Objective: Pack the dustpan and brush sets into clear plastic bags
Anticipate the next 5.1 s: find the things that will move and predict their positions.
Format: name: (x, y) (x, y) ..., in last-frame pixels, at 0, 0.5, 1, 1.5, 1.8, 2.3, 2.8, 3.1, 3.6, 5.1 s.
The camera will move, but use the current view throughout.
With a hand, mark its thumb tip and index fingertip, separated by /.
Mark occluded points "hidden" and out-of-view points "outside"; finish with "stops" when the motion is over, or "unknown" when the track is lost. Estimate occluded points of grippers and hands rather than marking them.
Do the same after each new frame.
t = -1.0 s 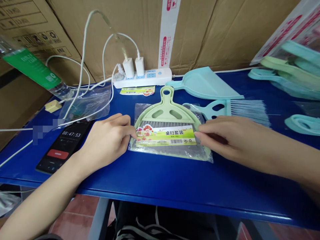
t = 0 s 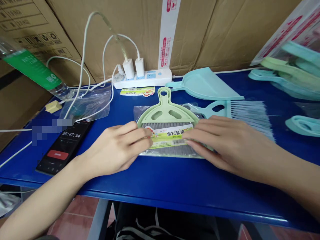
left hand: (141, 143)/(148, 144) (141, 145)/(152, 144) (141, 146)/(152, 144) (141, 147)/(153, 145) (147, 146)/(163, 144) (143, 148)/(159, 144) (151, 149)/(168, 145) (151, 149)/(164, 145) (151, 150)/(162, 147) (147, 150)/(168, 142)
right hand: (189, 138)/(187, 145) (180, 145)/(165, 143) (181, 145)/(164, 145) (180, 146)/(165, 145) (180, 147)/(165, 144) (193, 140)/(171, 144) (190, 144)/(174, 149) (194, 140)/(178, 146) (195, 143)/(177, 150) (203, 141)/(192, 153)

